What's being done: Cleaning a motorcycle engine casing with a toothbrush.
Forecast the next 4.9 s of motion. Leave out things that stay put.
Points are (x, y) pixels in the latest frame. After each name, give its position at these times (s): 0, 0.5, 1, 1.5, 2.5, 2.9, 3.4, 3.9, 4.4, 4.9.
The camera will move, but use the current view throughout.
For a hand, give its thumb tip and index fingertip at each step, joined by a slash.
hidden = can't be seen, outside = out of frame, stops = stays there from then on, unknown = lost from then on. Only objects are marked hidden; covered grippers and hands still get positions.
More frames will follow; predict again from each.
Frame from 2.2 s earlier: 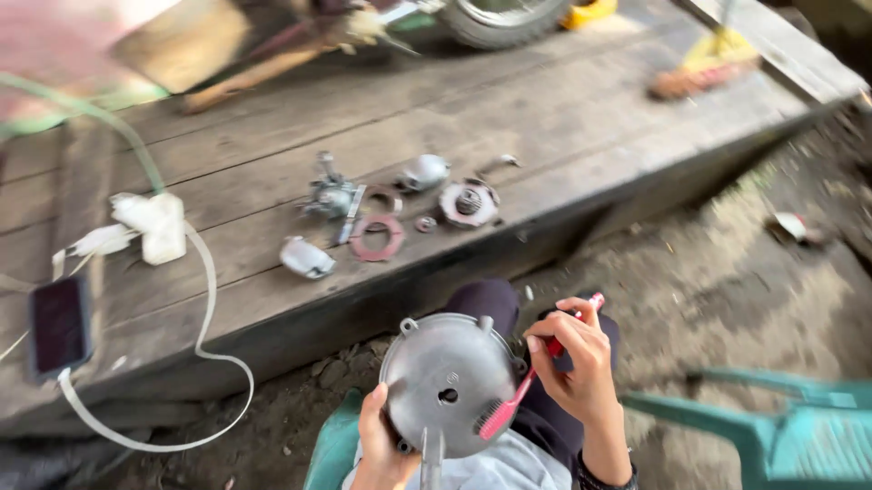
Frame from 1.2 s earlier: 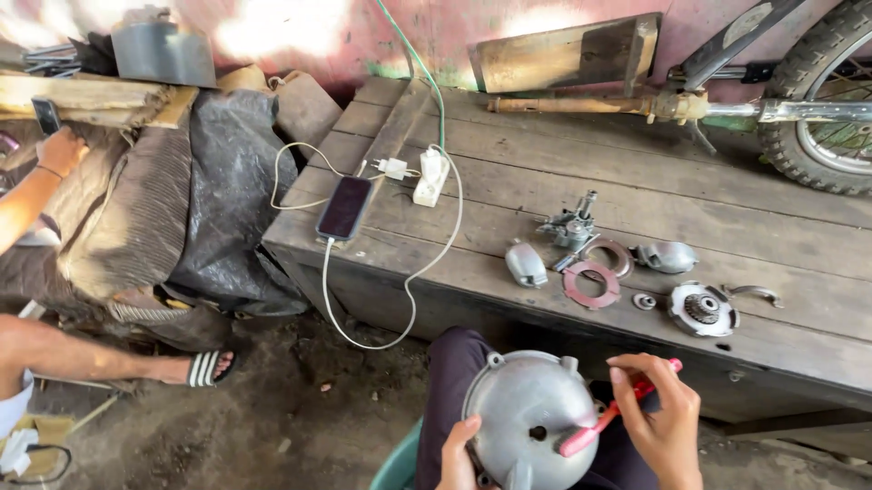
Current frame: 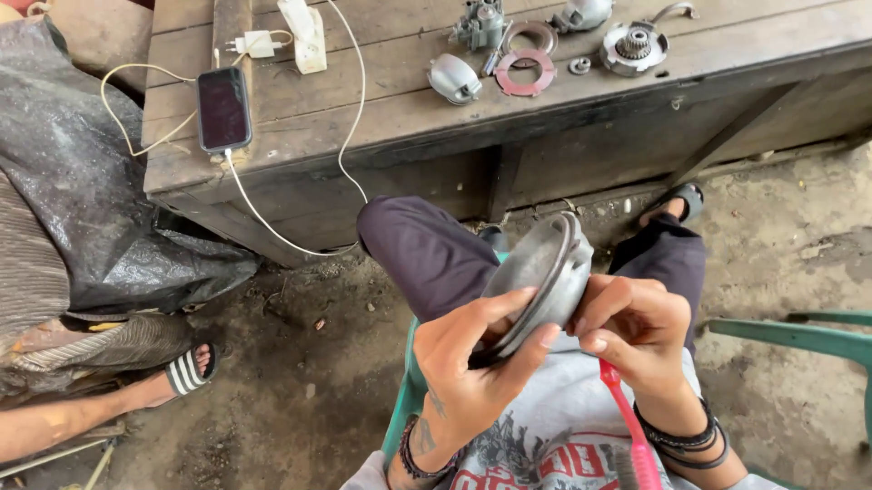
round silver engine casing: (537, 286) (561, 292) (559, 292) (553, 294) (559, 304) (560, 307) (558, 305) (529, 297) (558, 309) (520, 309)
pink-red toothbrush: (614, 387) (625, 403) (620, 410) (613, 408) (628, 398) (638, 404) (627, 400) (625, 262) (692, 283) (656, 298)
left hand: (553, 328)/(532, 301) (585, 373)/(589, 364) (579, 379)/(578, 375) (573, 377)/(575, 373) (559, 376)/(558, 381) (546, 364)/(554, 359) (560, 368)/(543, 357) (444, 314)/(445, 260) (448, 314)/(531, 290) (438, 313)/(520, 262)
right hand: (587, 338)/(587, 333) (592, 371)/(596, 360) (590, 382)/(592, 367) (586, 382)/(587, 364) (604, 361)/(605, 352) (609, 348)/(597, 341) (616, 331)/(599, 346) (604, 305)/(591, 223) (645, 312)/(634, 227) (663, 301)/(662, 293)

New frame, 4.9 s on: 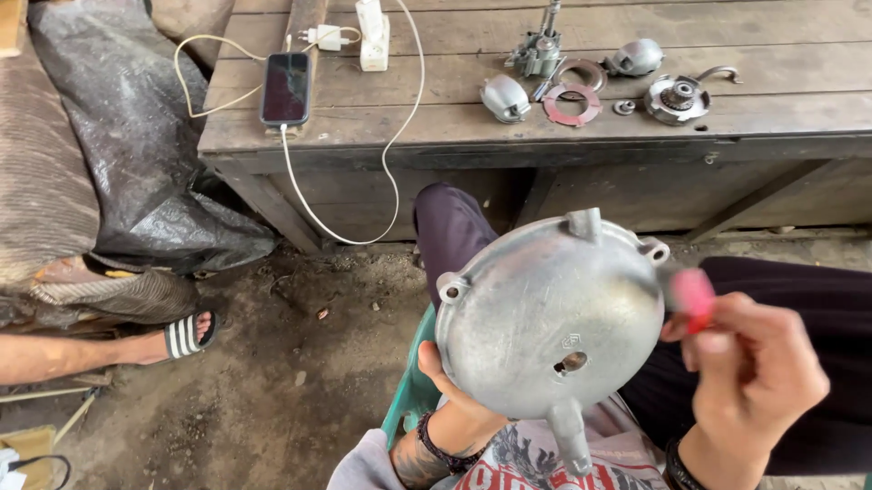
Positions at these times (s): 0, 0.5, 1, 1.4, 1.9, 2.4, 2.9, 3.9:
round silver engine casing: (550, 317) (556, 288) (556, 254) (543, 253) (543, 254) (525, 262) (509, 270) (534, 279)
pink-red toothbrush: (700, 317) (679, 337) (725, 264) (712, 285) (653, 329) (632, 328) (666, 310) (621, 341)
left hand: (470, 306)/(556, 274) (454, 304)/(531, 260) (454, 279)/(527, 241) (440, 275)/(521, 228) (440, 273)/(519, 221) (425, 275)/(493, 235) (414, 273)/(478, 241) (438, 282)/(492, 255)
right hand: (709, 320)/(706, 315) (672, 341)/(678, 326) (719, 294)/(719, 311) (712, 295)/(702, 282) (641, 343)/(634, 317) (625, 341)/(628, 328) (655, 322)/(665, 306) (617, 355)/(627, 337)

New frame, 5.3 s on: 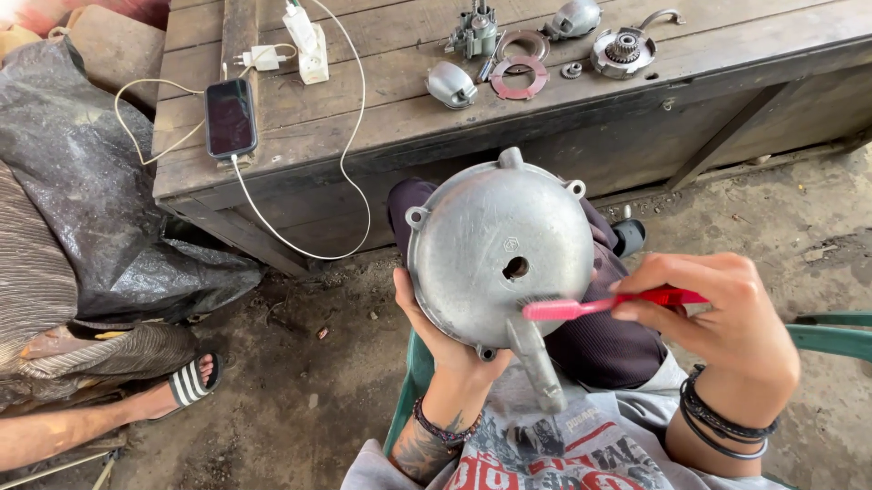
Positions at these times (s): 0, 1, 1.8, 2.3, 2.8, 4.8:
round silver engine casing: (500, 255) (501, 255) (496, 261) (522, 283) (519, 274) (508, 268)
pink-red toothbrush: (616, 301) (603, 325) (620, 322) (647, 252) (648, 285) (599, 326)
left hand: (419, 281)/(414, 257) (403, 275)/(452, 239) (482, 325)/(418, 265) (439, 322)/(446, 272) (428, 313)/(481, 278) (410, 302)/(470, 251)
right hand: (616, 315)/(622, 300) (606, 340)/(610, 325) (616, 335)/(624, 327) (650, 265)/(655, 268) (638, 299)/(657, 289) (607, 334)/(609, 322)

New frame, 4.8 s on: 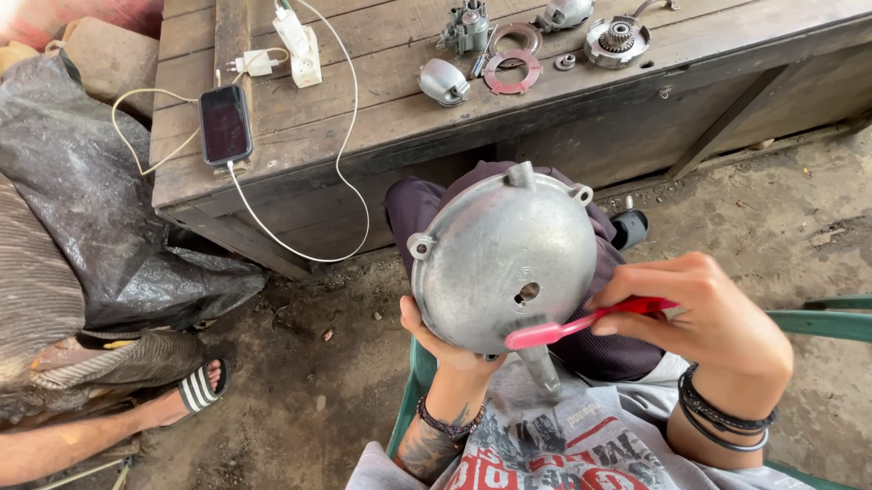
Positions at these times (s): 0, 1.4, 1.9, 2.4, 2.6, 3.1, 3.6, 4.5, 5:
pink-red toothbrush: (595, 320) (613, 284) (586, 325) (603, 303) (634, 259) (599, 291) (586, 313) (625, 273) (616, 273)
left hand: (408, 302)/(467, 249) (407, 300)/(464, 254) (413, 303)/(470, 256) (412, 306)/(471, 250) (417, 310)/(478, 260) (419, 309)/(472, 260) (421, 308)/(476, 261) (422, 312)/(480, 268) (423, 310)/(481, 268)
right hand: (604, 328)/(606, 315) (611, 298)/(617, 283) (598, 329)/(604, 313) (607, 315)/(614, 295) (630, 269)/(644, 254) (608, 293)/(614, 276) (588, 310)/(599, 299) (634, 284)/(633, 265) (613, 284)/(626, 262)

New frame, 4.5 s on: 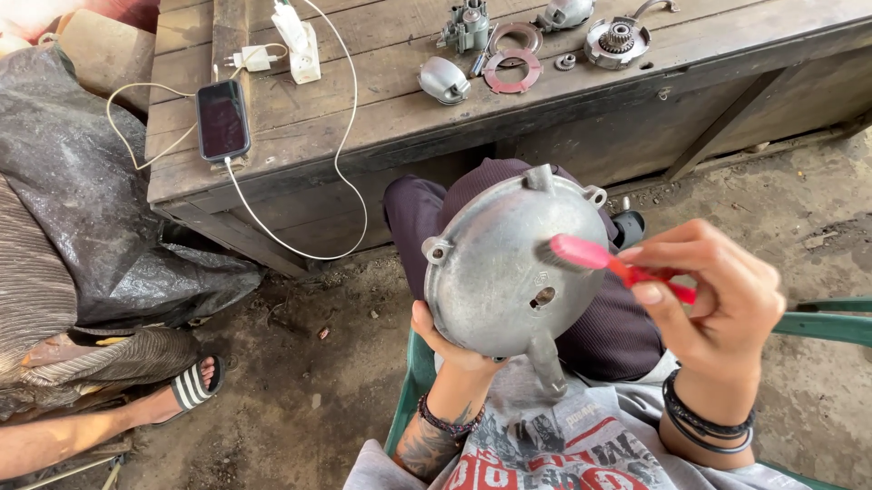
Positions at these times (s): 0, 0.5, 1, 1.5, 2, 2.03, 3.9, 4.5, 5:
pink-red toothbrush: (625, 271) (617, 271) (597, 284) (595, 283) (593, 282) (593, 281) (626, 276) (654, 244) (672, 244)
left hand: (420, 309)/(478, 266) (421, 307)/(479, 266) (416, 302)/(473, 262) (417, 303)/(473, 261) (425, 298)/(482, 271) (425, 298)/(484, 271) (417, 299)/(461, 265) (423, 307)/(439, 276) (423, 308)/(442, 276)
right hand: (635, 282)/(633, 263) (614, 282)/(626, 260) (591, 294)/(607, 273) (589, 293)/(605, 273) (589, 291)/(603, 273) (589, 290)/(603, 272) (627, 290)/(627, 282) (651, 248)/(641, 245) (642, 248)/(650, 262)

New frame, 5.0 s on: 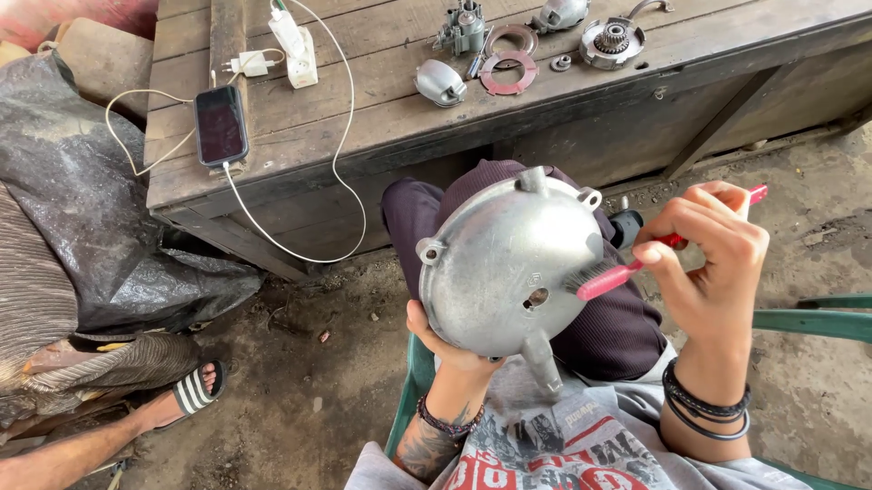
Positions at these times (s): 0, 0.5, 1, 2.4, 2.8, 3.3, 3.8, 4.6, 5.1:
round silver engine casing: (511, 267) (515, 267) (513, 269) (504, 273) (509, 272) (516, 270) (518, 269) (529, 271) (535, 267)
pink-red toothbrush: (668, 245) (718, 240) (675, 258) (687, 255) (679, 269) (643, 223) (644, 168) (659, 176) (608, 154)
left hand: (422, 312)/(441, 278) (422, 311)/(446, 276) (422, 311)/(451, 275) (422, 309)/(466, 269) (421, 308)/(469, 266) (422, 306)/(475, 259) (420, 302)/(478, 252) (437, 308)/(489, 264) (442, 303)/(497, 261)
right hand: (637, 249)/(646, 263) (657, 244)/(685, 250) (622, 282)/(648, 270) (638, 285)/(653, 256) (712, 250)/(662, 206) (653, 230)/(641, 201) (632, 170)/(603, 174) (638, 167)/(594, 198) (604, 157)/(520, 197)

